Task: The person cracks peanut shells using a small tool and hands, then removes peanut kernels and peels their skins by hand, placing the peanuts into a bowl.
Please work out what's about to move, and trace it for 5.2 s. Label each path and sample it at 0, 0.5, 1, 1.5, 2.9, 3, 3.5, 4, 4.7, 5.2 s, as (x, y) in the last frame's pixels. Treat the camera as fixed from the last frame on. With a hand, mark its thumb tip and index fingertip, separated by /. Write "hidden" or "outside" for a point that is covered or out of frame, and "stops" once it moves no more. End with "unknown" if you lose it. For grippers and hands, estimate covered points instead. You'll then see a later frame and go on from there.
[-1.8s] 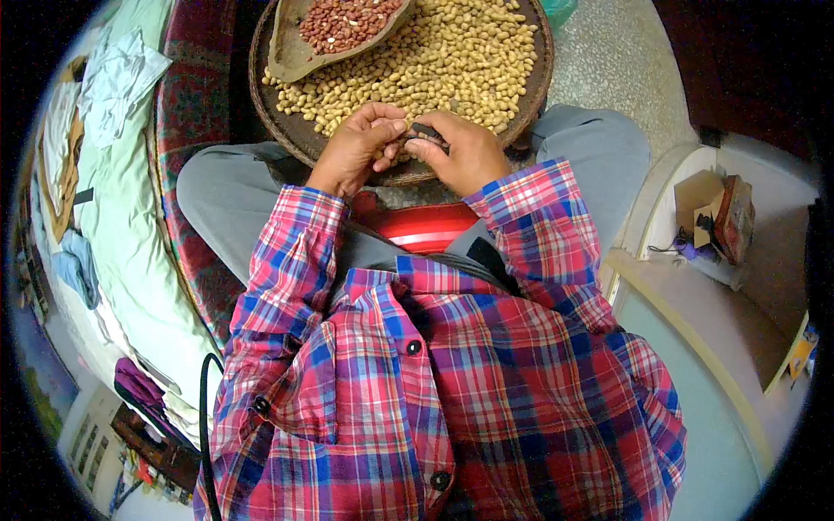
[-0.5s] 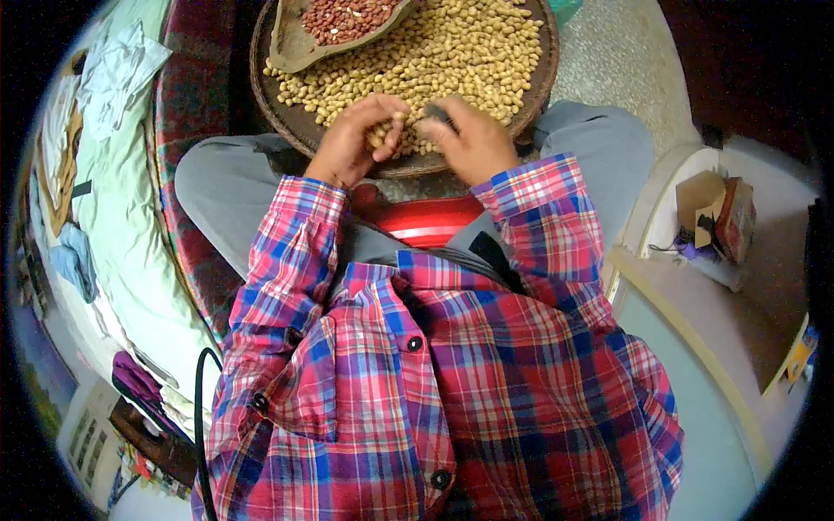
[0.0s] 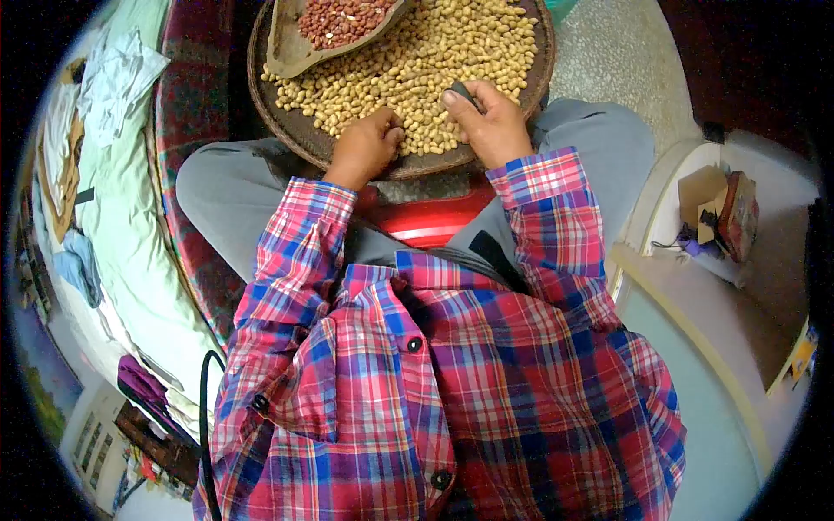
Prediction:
small black peanut cracker: (465, 95) (456, 100) (455, 98) (442, 119) (434, 128) (434, 129) (431, 127) (462, 88) (457, 90) (438, 115)
handful of unshelled peanuts: hidden hidden hidden (412, 121) (405, 130) (404, 130) (401, 134) hidden hidden (390, 135)
left hand: (399, 132)/(394, 124) (420, 130)/(412, 120) (420, 119)/(422, 116) (411, 123)/(415, 112) (414, 116)/(412, 122) (412, 117)/(411, 122) (408, 110)/(409, 119) (409, 119)/(407, 114) (405, 131)/(398, 123) (403, 105)/(413, 103)
right hand: (446, 98)/(452, 101) (436, 104)/(444, 106) (436, 104)/(445, 106) (422, 128)/(428, 115) (417, 137)/(429, 122) (415, 137)/(429, 125) (414, 136)/(430, 128) (448, 89)/(449, 95) (440, 94)/(443, 100) (415, 122)/(429, 113)

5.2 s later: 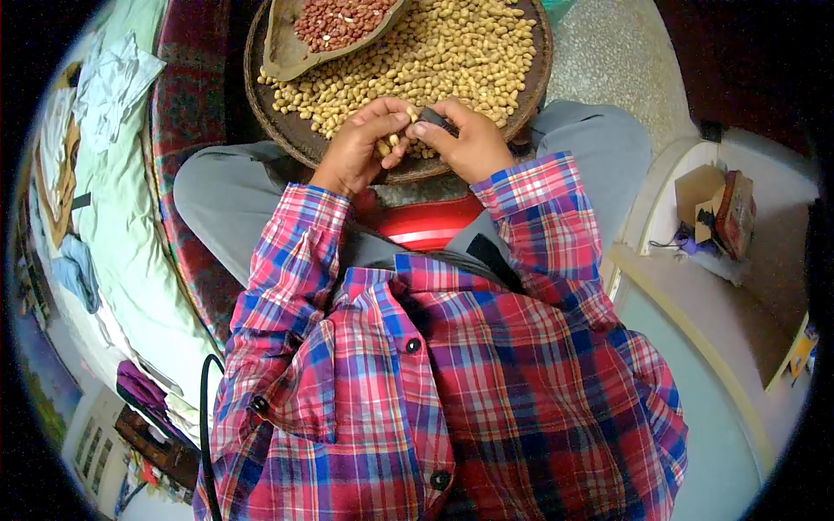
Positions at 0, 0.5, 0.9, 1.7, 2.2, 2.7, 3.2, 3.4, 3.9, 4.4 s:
small black peanut cracker: (438, 121) (440, 122) (433, 127) (437, 115) (438, 122) (431, 133) (436, 132) (475, 96) (463, 88) (466, 94)
left hand: (402, 112)/(412, 110) (407, 108)/(411, 114) (411, 114)/(412, 116) (404, 100)/(417, 105) (403, 105)/(411, 109) (414, 123)/(414, 129) (408, 113)/(412, 118) (372, 86)/(387, 111) (415, 138)/(411, 126) (414, 118)/(420, 122)
right hand: (415, 129)/(429, 119) (418, 130)/(431, 119) (417, 133)/(431, 120) (422, 118)/(436, 107) (420, 128)/(429, 113) (418, 145)/(435, 132) (420, 139)/(434, 127) (454, 102)/(462, 101) (447, 92)/(451, 99) (450, 98)/(454, 105)

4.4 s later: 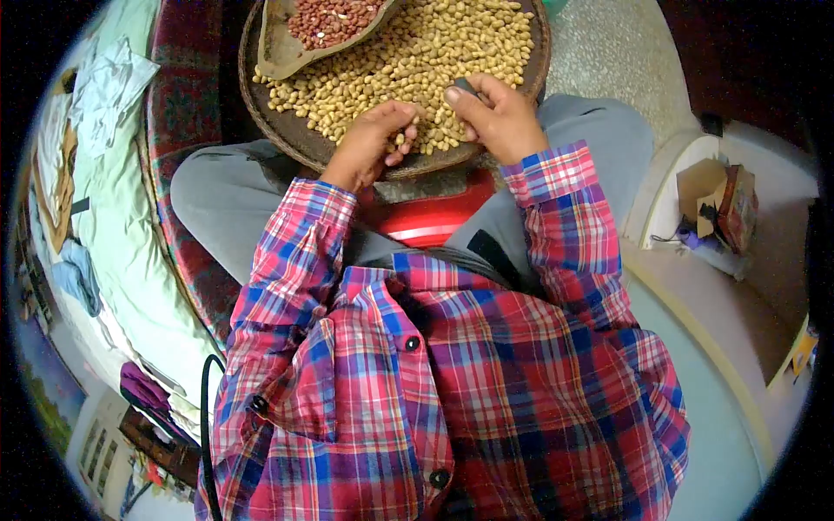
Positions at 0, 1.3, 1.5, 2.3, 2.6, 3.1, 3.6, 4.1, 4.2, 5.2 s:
small black peanut cracker: (465, 89) (440, 129) (436, 130) (486, 79) (494, 103) (492, 107) (453, 98) (451, 104) (449, 111) (442, 114)
handful of unshelled peanuts: (397, 138) (397, 149) (399, 149) (381, 131) (388, 130) (399, 128) (412, 126) (393, 140) (393, 138) (399, 146)
left hand: (413, 114)/(420, 118) (413, 115)/(419, 116) (415, 117)/(417, 119) (381, 92)/(394, 108) (430, 113)/(428, 105) (445, 109)/(444, 103) (423, 106)/(427, 102) (405, 100)/(420, 97) (403, 98)/(418, 97) (412, 103)/(423, 128)
right hand: (449, 93)/(454, 101) (421, 142)/(433, 125) (422, 144)/(432, 124) (470, 81)/(471, 87) (484, 65)/(477, 76) (481, 66)/(476, 79) (439, 103)/(446, 116) (436, 110)/(440, 112) (429, 117)/(437, 107) (429, 118)/(430, 110)

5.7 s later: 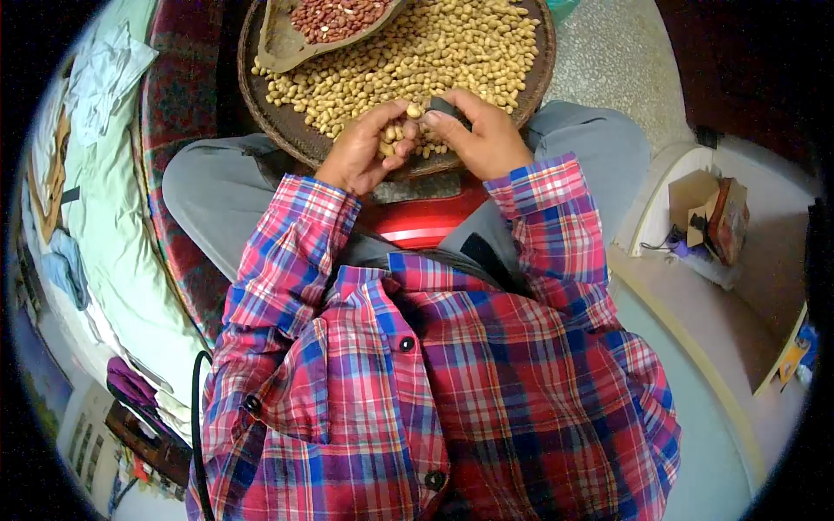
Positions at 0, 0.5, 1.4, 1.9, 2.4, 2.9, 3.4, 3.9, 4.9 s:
small black peanut cracker: (447, 111) (438, 120) (436, 131) (503, 98) (509, 107) (458, 101) (446, 125) (442, 126) (417, 101)
handful of unshelled peanuts: (392, 137) (397, 141) (404, 153) (390, 120) (394, 128) (398, 138) (389, 136) (390, 148) (337, 3)
left hand: (400, 100)/(409, 115) (406, 104)/(415, 114) (417, 115)/(426, 134) (397, 75)/(406, 95) (440, 89)/(437, 78) (420, 104)/(424, 109) (417, 122)/(410, 119) (410, 119)/(410, 122) outside
right hand: (432, 116)/(437, 108) (422, 129)/(433, 112) (420, 135)/(429, 122) (496, 73)/(486, 80) (506, 68)/(493, 82) (440, 108)/(438, 108) (424, 136)/(427, 118) (422, 138)/(430, 123) outside

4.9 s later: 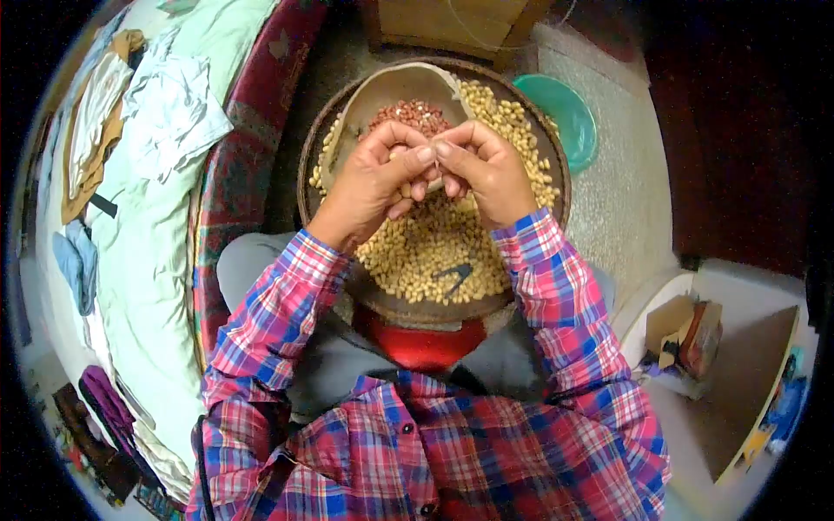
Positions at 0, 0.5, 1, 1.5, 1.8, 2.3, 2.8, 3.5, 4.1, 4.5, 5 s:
handful of unshelled peanuts: (405, 186) (394, 168) (402, 178) (392, 181) (380, 153) (390, 178) (405, 187) (404, 191) hidden hidden hidden
peanut shell pieces: hidden hidden hidden (428, 149) (434, 148) (425, 146) (432, 155) (428, 156) (442, 153) (451, 150) (434, 154)
left hand: (426, 149)/(424, 151) (420, 139)/(411, 143) (424, 151)/(418, 154) (412, 141)/(412, 149) (407, 138)/(402, 142) (410, 133)/(414, 149) (422, 154)/(419, 167) (410, 144)/(423, 163) (420, 154)/(424, 138) (414, 153)/(406, 148) (410, 146)/(402, 155)
right hand: (440, 147)/(438, 148) (427, 138)/(424, 140) (425, 153)/(430, 152) (436, 153)/(431, 145) (440, 149)/(437, 142) (424, 151)/(420, 142) (418, 156)/(425, 156) (427, 161)/(428, 157) (444, 157)/(440, 152) (455, 151)/(447, 143) (435, 156)/(429, 152)

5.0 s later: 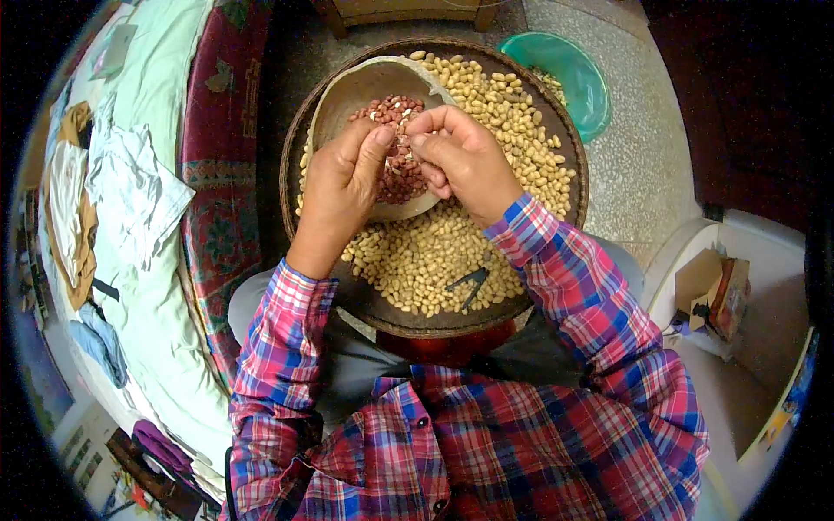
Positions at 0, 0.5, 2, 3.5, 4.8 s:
peanut shell pieces: (420, 137) (435, 133) (444, 154) (450, 145) hidden
left hand: (388, 137)/(385, 146) (391, 142)/(384, 128) (398, 150)/(395, 161) (375, 130)/(388, 161) (406, 144)/(409, 172)
right hand: (421, 140)/(414, 135) (432, 135)/(426, 130) (410, 161)/(420, 154) (416, 145)/(414, 137) (416, 161)/(418, 148)

